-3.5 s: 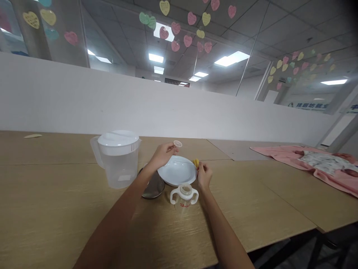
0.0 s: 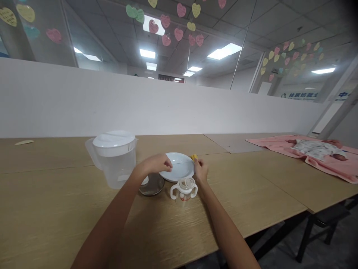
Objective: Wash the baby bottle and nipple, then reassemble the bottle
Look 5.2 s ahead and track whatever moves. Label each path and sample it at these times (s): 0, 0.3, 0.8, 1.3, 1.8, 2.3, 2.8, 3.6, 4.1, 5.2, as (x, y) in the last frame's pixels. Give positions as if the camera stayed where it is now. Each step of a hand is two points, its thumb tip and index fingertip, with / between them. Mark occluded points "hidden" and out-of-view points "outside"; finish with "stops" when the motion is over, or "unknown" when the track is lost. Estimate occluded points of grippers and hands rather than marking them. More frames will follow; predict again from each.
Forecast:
clear silicone nipple with straw: (189, 182) (189, 182) (189, 182) (189, 182) (189, 182) (189, 182) hidden hidden hidden (183, 175)
white screw collar ring: (145, 180) (144, 181) (161, 156) (193, 166) (201, 158) (204, 170) (185, 176) (183, 178) (181, 179) (182, 181)
left hand: (170, 172)/(172, 171) (147, 175)/(149, 173) (160, 156)/(158, 157) (192, 162)/(194, 163) (195, 162)/(197, 158) (187, 196)/(191, 186) (185, 194)/(185, 178) (183, 192)/(185, 179) (183, 193)/(177, 177) (186, 194)/(177, 176)

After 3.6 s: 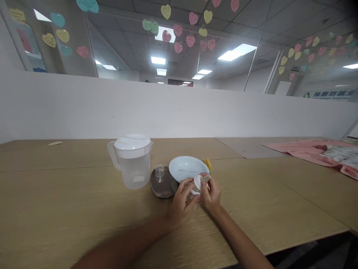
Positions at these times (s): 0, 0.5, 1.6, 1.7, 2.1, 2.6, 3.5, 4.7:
left hand: (198, 196)/(200, 183) (198, 196)/(191, 181) (200, 198)/(191, 179) (201, 199)/(192, 179) (200, 199)/(192, 180) (199, 196)/(191, 178) (199, 194)/(195, 179) (197, 194)/(191, 177)
right hand: (202, 182)/(200, 177) (198, 184)/(196, 176) (202, 185)/(196, 174) (201, 186)/(196, 174) (199, 186)/(204, 170) (203, 196)/(204, 186) unknown

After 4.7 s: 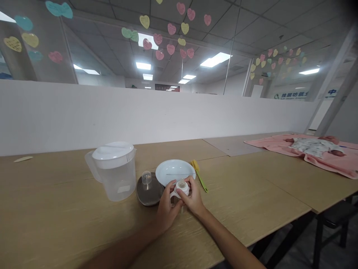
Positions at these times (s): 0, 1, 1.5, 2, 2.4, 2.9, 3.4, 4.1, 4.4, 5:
white screw collar ring: (182, 188) (181, 188) (181, 189) (182, 188) (182, 188) (181, 190) (179, 190) (177, 192) stops
clear dome bottle cap: (147, 179) (148, 173) (176, 176) (181, 184) (181, 185) (181, 185) (179, 187) (176, 186) (178, 185) (185, 181)
left hand: (183, 198)/(177, 182) (153, 180)/(155, 172) (180, 181)/(180, 167) (183, 192)/(186, 178) (183, 192)/(186, 178) (182, 193)/(185, 179) (180, 194)/(183, 181) (182, 206)/(176, 182) (181, 207)/(176, 186) (180, 205)/(181, 189)
right hand: (179, 189)/(184, 186) (176, 191)/(181, 184) (175, 191)/(184, 174) (177, 191)/(183, 176) (177, 190)/(183, 176) (175, 191)/(182, 177) (174, 193)/(180, 178) (172, 192)/(177, 182) (174, 190)/(178, 183) (181, 189)/(188, 174)

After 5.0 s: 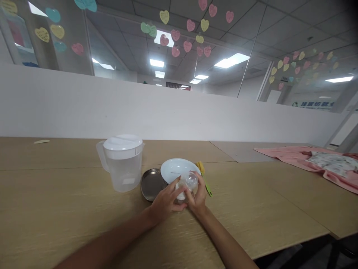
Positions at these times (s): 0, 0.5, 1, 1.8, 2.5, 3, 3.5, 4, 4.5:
clear silicone nipple with straw: hidden (182, 185) (181, 185) (183, 185) (184, 185) (184, 181) (187, 184) (184, 181) (195, 181)
white screw collar ring: (181, 193) (181, 191) (181, 191) (183, 189) (183, 191) (184, 189) (186, 189) (184, 188) (195, 181)
clear dome bottle cap: (190, 181) (197, 174) (188, 178) (181, 177) (174, 175) stops
left hand: (182, 204)/(185, 188) (183, 205)/(183, 186) (182, 206)/(182, 185) (186, 206)/(178, 177) (188, 213)/(183, 171) (189, 209)/(188, 177) unknown
right hand: (185, 188)/(193, 174) (194, 177)/(203, 166) (193, 183)/(188, 172) (182, 193)/(181, 185) (185, 192)/(180, 181) (184, 193)/(185, 177) (188, 191)/(187, 174) (184, 190)/(184, 183) (191, 183)/(192, 176)

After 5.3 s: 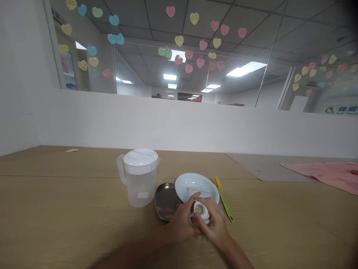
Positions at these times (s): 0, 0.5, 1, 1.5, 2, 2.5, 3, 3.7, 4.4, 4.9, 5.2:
clear silicone nipple with straw: (200, 210) (211, 204) (214, 173) (215, 178) (203, 185) (203, 182) (207, 184) (207, 195) (201, 196) stops
white screw collar ring: (201, 211) (211, 205) (214, 175) (215, 179) (202, 187) (203, 183) (203, 184) (186, 193) (189, 196) stops
translucent pitcher with white lid: (140, 178) (140, 178) (140, 178) (140, 178) (140, 178) (140, 178) (140, 178) (140, 178) (140, 178) (147, 174) (155, 175)
left hand: (207, 234)/(202, 194) (208, 236)/(202, 194) (209, 237)/(199, 192) (207, 231)/(202, 195) (207, 232)/(202, 196) (203, 210)/(199, 180) (209, 191)/(212, 181) (187, 195)/(186, 192) (123, 153)/(121, 155) (138, 147)/(139, 145) (153, 147)/(146, 141)
right hand: (197, 215)/(195, 202) (206, 205)/(210, 195) (214, 172)/(213, 169) (210, 179)/(215, 175) (200, 186)/(201, 183) (203, 180)/(203, 178) (210, 177)/(207, 186) (209, 191)/(208, 191) (228, 185)/(223, 188) (243, 194)/(235, 195) (243, 193)/(234, 195)

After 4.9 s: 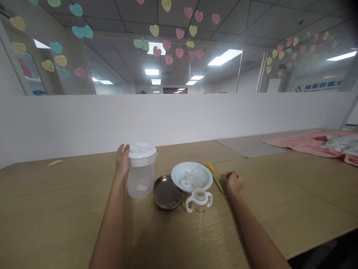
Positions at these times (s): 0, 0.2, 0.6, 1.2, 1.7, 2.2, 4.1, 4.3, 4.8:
translucent pitcher with white lid: (141, 170) (148, 169) (155, 163) (152, 164) (167, 170) (145, 162) (135, 171) stops
yellow sponge brush with green handle: (216, 179) (216, 179) (216, 179) (216, 179) (216, 179) (216, 179) (214, 174) (213, 174) (222, 169)
left hand: (127, 145)/(128, 144) (142, 143)/(135, 139) (168, 150)/(161, 138) (165, 145)/(155, 132) (190, 160)/(182, 141) (123, 139)/(122, 136) (190, 159)/(189, 161) (195, 174)/(194, 182) (201, 182)/(198, 186)
right hand: (233, 173)/(226, 175) (232, 172)/(226, 175) (231, 171)/(225, 174) (203, 192)/(197, 187) (195, 193)/(195, 192) (195, 194)/(192, 187) (219, 185)/(217, 180) (218, 186)/(214, 178) (223, 181)/(222, 171)

